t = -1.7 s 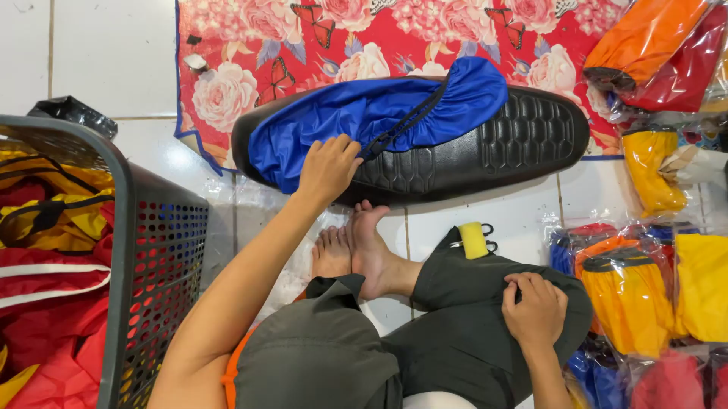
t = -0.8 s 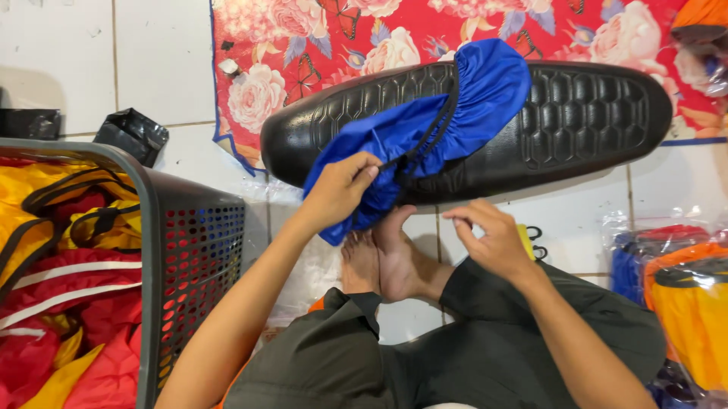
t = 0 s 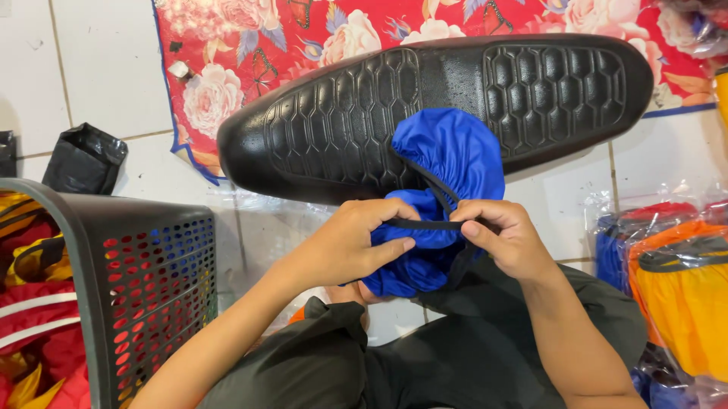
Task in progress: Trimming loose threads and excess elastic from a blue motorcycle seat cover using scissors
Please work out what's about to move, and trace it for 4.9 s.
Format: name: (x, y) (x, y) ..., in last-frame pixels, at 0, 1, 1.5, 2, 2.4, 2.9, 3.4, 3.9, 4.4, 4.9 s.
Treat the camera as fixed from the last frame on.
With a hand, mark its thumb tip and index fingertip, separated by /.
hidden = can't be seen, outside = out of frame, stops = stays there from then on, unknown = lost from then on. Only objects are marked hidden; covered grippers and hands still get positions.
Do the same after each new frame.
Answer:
blue seat cover with black elastic trim: (438, 199) (439, 198) (429, 196) (429, 195) (436, 197) (445, 197) (452, 191) (456, 191) (457, 192) (459, 201)
left hand: (408, 245)/(418, 227) (395, 183)/(405, 186) (379, 170)/(394, 168) (378, 170)/(390, 173) (386, 182)/(395, 185) (402, 214)/(412, 213) (399, 210)/(409, 213) (374, 178)/(390, 176) (376, 192)/(390, 169) (392, 208)/(412, 170)
right hand: (465, 227)/(454, 232) (506, 180)/(489, 189) (450, 205)/(456, 200) (423, 219)/(429, 217) (553, 156)/(557, 142) (450, 213)/(444, 182) (455, 222)/(446, 197) (491, 204)/(484, 194) (533, 174)/(528, 167) (495, 170)/(494, 159)

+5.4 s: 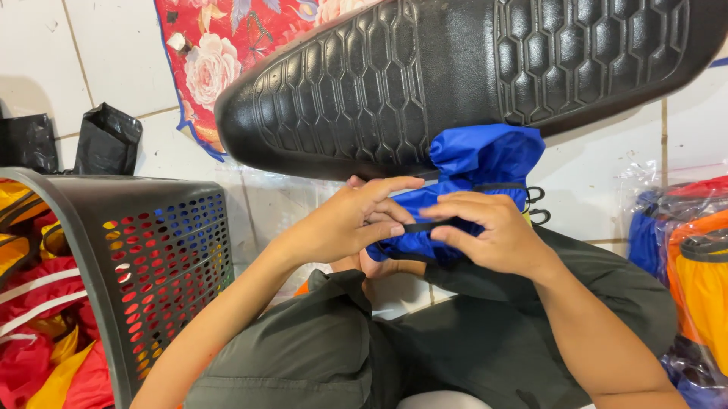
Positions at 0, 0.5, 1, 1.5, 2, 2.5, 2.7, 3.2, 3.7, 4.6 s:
blue seat cover with black elastic trim: (469, 184) (457, 181) (461, 177) (449, 185) (445, 177) (436, 182) (425, 188) (397, 174) (413, 183) (422, 181)
left hand: (394, 228)/(416, 181) (376, 195)/(392, 179) (377, 187)/(387, 170) (374, 186)/(384, 199) (372, 175)/(375, 166) (338, 163)/(336, 147) (310, 156)/(337, 150) (327, 157)/(339, 160) (392, 191)/(402, 191) (344, 184)/(368, 175)
right hand: (436, 232)/(428, 213) (469, 214)/(460, 222) (486, 187)/(474, 192) (479, 180)/(468, 181) (459, 184)/(469, 177) (438, 239)/(441, 247) (460, 250)/(457, 254) (439, 202)/(444, 200) (418, 235)/(435, 244) (480, 213)/(478, 231)

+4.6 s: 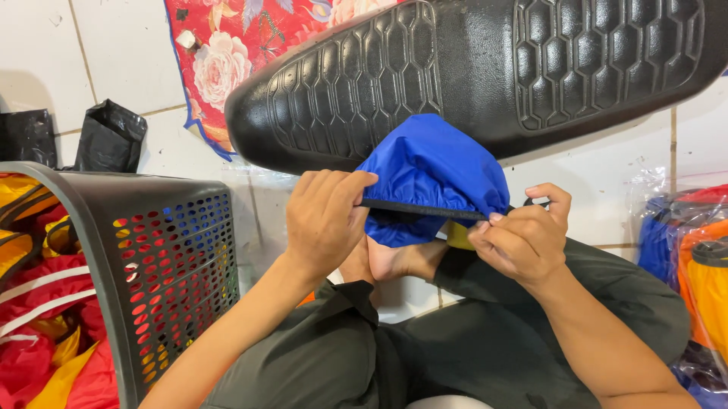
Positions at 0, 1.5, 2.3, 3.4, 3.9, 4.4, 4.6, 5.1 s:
blue seat cover with black elastic trim: (430, 180) (414, 158) (423, 161) (424, 161) (419, 180) (386, 192) (390, 188) (375, 194)
small black-handled scissors: (532, 204) (532, 204) (532, 204) (532, 204) (527, 215) (537, 207) (548, 207) (565, 219)
left hand: (351, 181)/(376, 172) (340, 184)/(348, 164) (424, 225)/(432, 206) (427, 223)/(426, 206) (398, 206)/(394, 194) (380, 202)/(364, 195) (364, 193)/(359, 184) (353, 189)/(345, 171)
right hand: (488, 213)/(485, 231) (507, 168)/(519, 144) (438, 217)/(444, 219) (474, 220)/(474, 224) (548, 231)/(546, 213) (567, 213)/(554, 195) (567, 217)/(568, 197) (591, 233)/(593, 214)

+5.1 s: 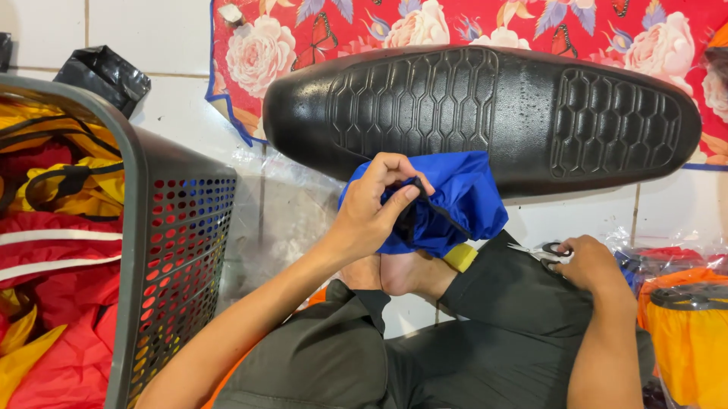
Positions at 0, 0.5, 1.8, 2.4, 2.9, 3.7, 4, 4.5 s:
blue seat cover with black elastic trim: (435, 201) (448, 200) (456, 199) (457, 207) (463, 197) (462, 200) (452, 204) (464, 200)
small black-handled scissors: (544, 254) (587, 236) (582, 133) (568, 127) (592, 130) stops
left hand: (412, 194)/(411, 176) (417, 190)/(419, 179) (426, 225)/(427, 213) (427, 227)/(426, 216) (430, 230)/(433, 220) (438, 239)/(443, 230) (434, 231)/(440, 223) (435, 230)/(444, 224)
right hand: (560, 271)/(562, 255) (568, 257)/(582, 234) (552, 155)/(570, 143) (546, 152)/(570, 130) (460, 229)/(462, 227) (463, 238)/(464, 252) (473, 222)/(466, 229) (468, 228)/(463, 231)

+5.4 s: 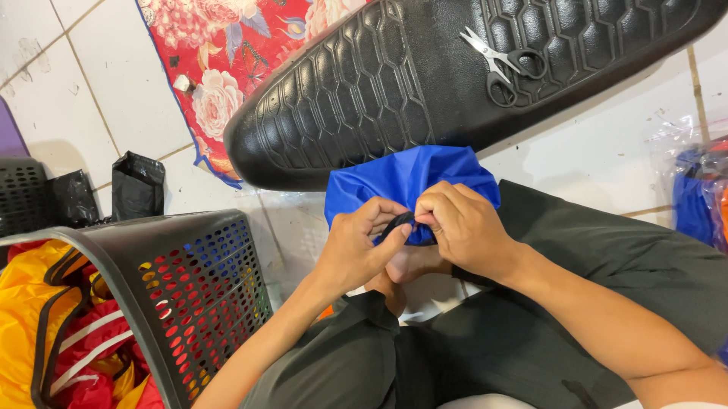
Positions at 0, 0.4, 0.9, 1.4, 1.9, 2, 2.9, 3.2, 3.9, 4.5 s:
blue seat cover with black elastic trim: (409, 187) (415, 188) (410, 185) (404, 196) (386, 204) (388, 200) (388, 196) (390, 194) (391, 194) (393, 202)
small black-handled scissors: (499, 65) (499, 65) (500, 62) (486, 92) (405, 202) (402, 207) (394, 208) (393, 206) (397, 200) (399, 198)
left hand: (407, 228)/(405, 213) (393, 214)/(395, 196) (388, 214)/(393, 200) (366, 204)/(377, 195) (353, 200)/(365, 198) (355, 201)/(366, 199) (377, 211)/(382, 204) stops
right hand: (415, 213)/(422, 216) (523, 89)/(527, 88) (526, 93)/(537, 52) (518, 110)/(538, 86) (435, 208)/(448, 184) (426, 219)/(445, 187) (425, 216)/(444, 192) (422, 216)/(445, 193) (427, 204)/(446, 188) (430, 193)/(448, 185)

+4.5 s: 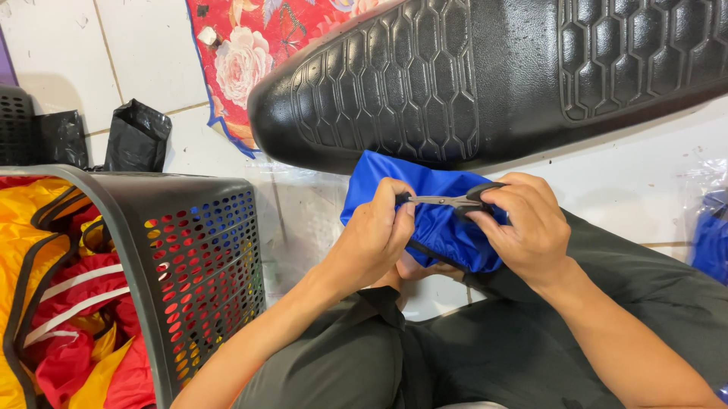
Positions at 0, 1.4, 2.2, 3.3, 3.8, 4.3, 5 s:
small black-handled scissors: (457, 201) (453, 204) (454, 201) (585, 85) (568, 78) (573, 82) (573, 82)
left hand: (406, 205)/(410, 203) (413, 212)/(411, 203) (408, 213)/(406, 206) (422, 223)/(417, 192) (394, 223)/(411, 183) (411, 214)/(407, 178) (408, 209)/(402, 229)
right hand: (463, 198)/(484, 192) (460, 204)/(481, 192) (465, 200)/(479, 188) (584, 100)/(604, 90) (589, 101)/(597, 83) (438, 217)/(443, 215) (496, 180)/(483, 200)

